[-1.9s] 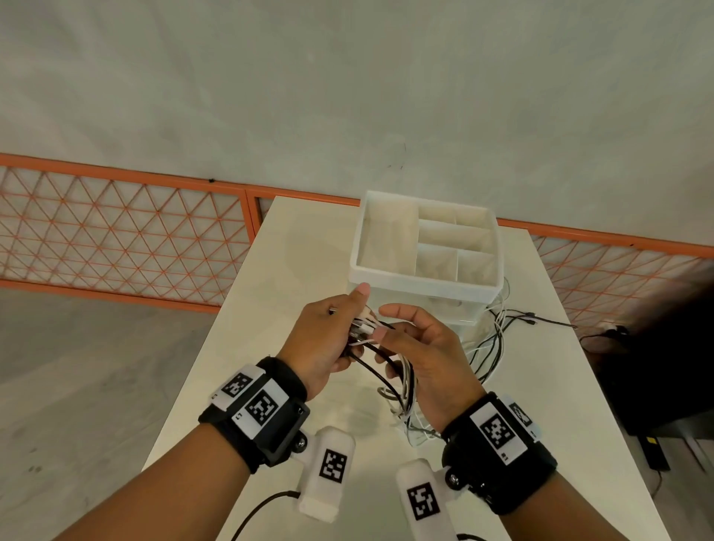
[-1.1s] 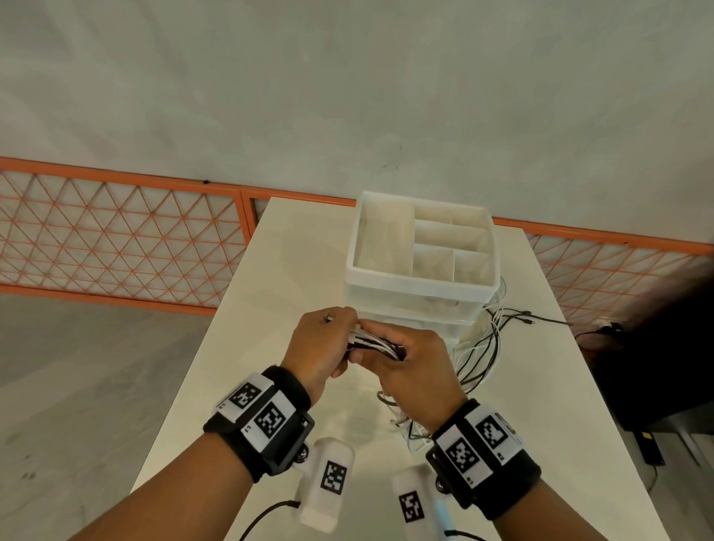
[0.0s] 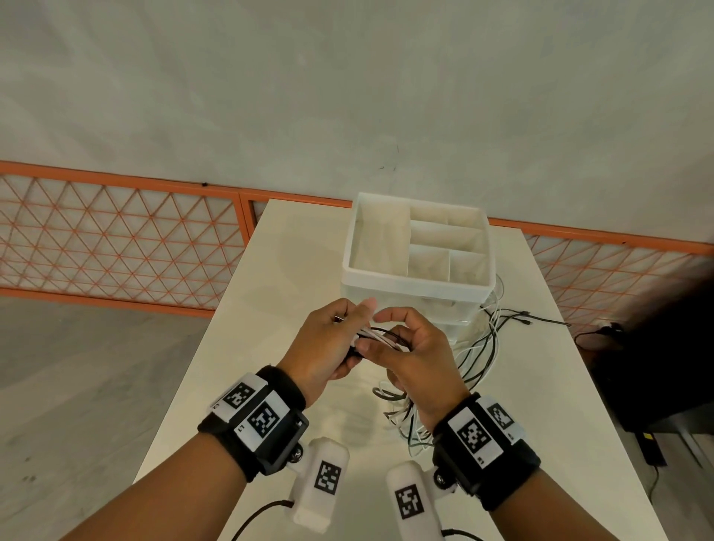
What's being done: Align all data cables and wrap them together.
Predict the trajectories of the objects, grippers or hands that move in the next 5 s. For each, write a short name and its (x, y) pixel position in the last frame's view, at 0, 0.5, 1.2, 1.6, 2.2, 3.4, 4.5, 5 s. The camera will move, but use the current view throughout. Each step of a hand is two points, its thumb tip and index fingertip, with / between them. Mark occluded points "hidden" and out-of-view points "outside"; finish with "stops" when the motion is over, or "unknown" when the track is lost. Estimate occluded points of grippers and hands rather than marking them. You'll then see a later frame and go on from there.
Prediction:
bundle of black and white data cables: (385, 340) (391, 347) (392, 327) (390, 333) (412, 315) (356, 292) (359, 282) (345, 271)
left hand: (377, 305)/(366, 328) (349, 285)/(346, 301) (403, 294)/(374, 350) (396, 316)/(375, 347) (465, 288)/(463, 309) (411, 294)/(380, 300) (398, 250)/(398, 281) (399, 245)/(377, 264)
right hand: (363, 342)/(375, 325) (375, 348)/(371, 330) (399, 323)/(384, 307) (399, 329)/(382, 306) (413, 292)/(397, 292) (389, 355)/(419, 366) (373, 330)/(366, 273) (384, 342)/(379, 315)

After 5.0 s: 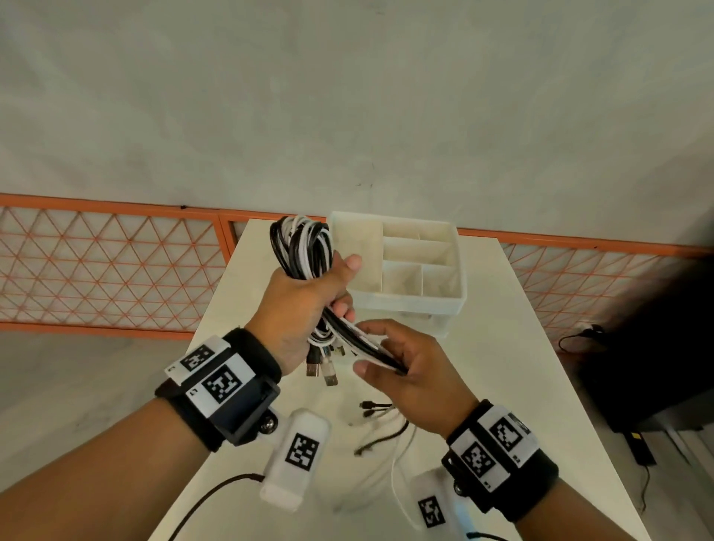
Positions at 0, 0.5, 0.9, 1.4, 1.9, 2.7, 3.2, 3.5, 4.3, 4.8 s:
bundle of black and white data cables: (312, 292) (333, 317) (362, 340) (337, 314) (343, 315) (347, 320) (344, 314) (328, 307) (361, 347) (323, 301)
left hand: (363, 265)/(342, 284) (378, 301)/(359, 322) (388, 359)/(371, 358) (367, 310)/(350, 327) (389, 260)/(402, 300) (391, 316)/(384, 318) (375, 275)/(392, 291) (369, 270)/(367, 289) (384, 357)/(398, 345) (340, 301)/(359, 282)
right hand: (355, 360)/(350, 333) (398, 371)/(382, 368) (415, 327)/(402, 326) (420, 295)/(406, 315) (362, 311)/(352, 278) (394, 254)/(379, 248) (373, 291)/(362, 278) (351, 322)/(336, 296) (389, 323)/(357, 295) (354, 360)/(355, 353)

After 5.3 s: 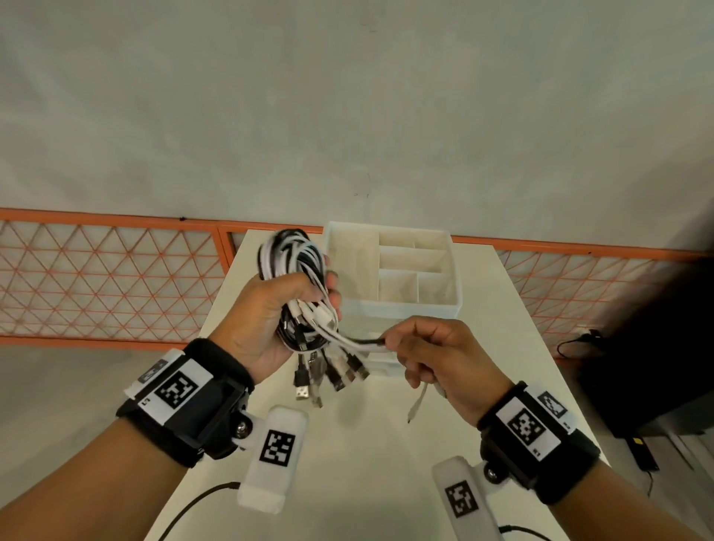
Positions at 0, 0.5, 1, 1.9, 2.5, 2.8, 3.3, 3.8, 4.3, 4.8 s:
bundle of black and white data cables: (301, 301) (347, 330) (349, 318) (345, 330) (341, 331) (341, 330) (336, 325) (347, 336) (348, 364) (347, 361)
left hand: (324, 296)/(332, 266) (380, 335)/(386, 318) (392, 286)/(391, 292) (379, 290)/(383, 311) (370, 287)/(373, 306) (363, 293)/(376, 309) (347, 315)/(364, 305) (356, 323)/(351, 308) (354, 357)/(350, 350) (361, 377)/(363, 354)
right hand: (391, 340)/(382, 347) (378, 294)/(373, 292) (378, 306)/(369, 328) (367, 312)/(360, 327) (381, 303)/(370, 301) (361, 320)/(364, 297) (336, 344)/(351, 284) (327, 388)/(345, 302) (336, 408)/(346, 340) (336, 404)/(344, 335)

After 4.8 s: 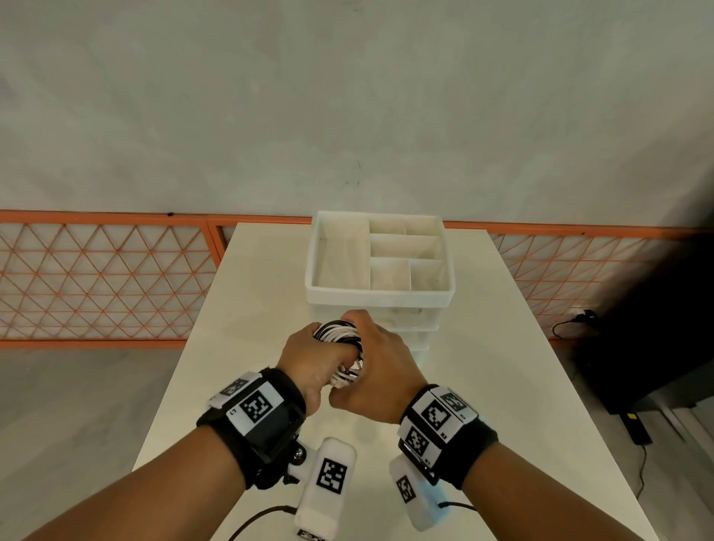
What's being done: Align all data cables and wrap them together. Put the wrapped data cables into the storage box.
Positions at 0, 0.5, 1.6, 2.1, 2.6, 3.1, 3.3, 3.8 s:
bundle of black and white data cables: (340, 351) (348, 347) (406, 355) (414, 335) (369, 339) (359, 374) (371, 374) (371, 376)
clear plastic storage box drawer: hidden hidden (375, 355) (373, 373) (373, 387) stops
left hand: (354, 367)/(356, 344) (360, 353)/(365, 338) (381, 331)/(382, 344) (387, 374)/(374, 390) (343, 403)/(345, 401) (352, 373)/(367, 361) (356, 378)/(363, 364) (364, 380)/(363, 385)
right hand: (330, 395)/(336, 326) (352, 383)/(358, 335) (401, 390)/(406, 343) (412, 367)/(414, 315) (373, 373)/(370, 316) (359, 399)/(352, 358) (364, 385)/(361, 353) (385, 403)/(384, 394)

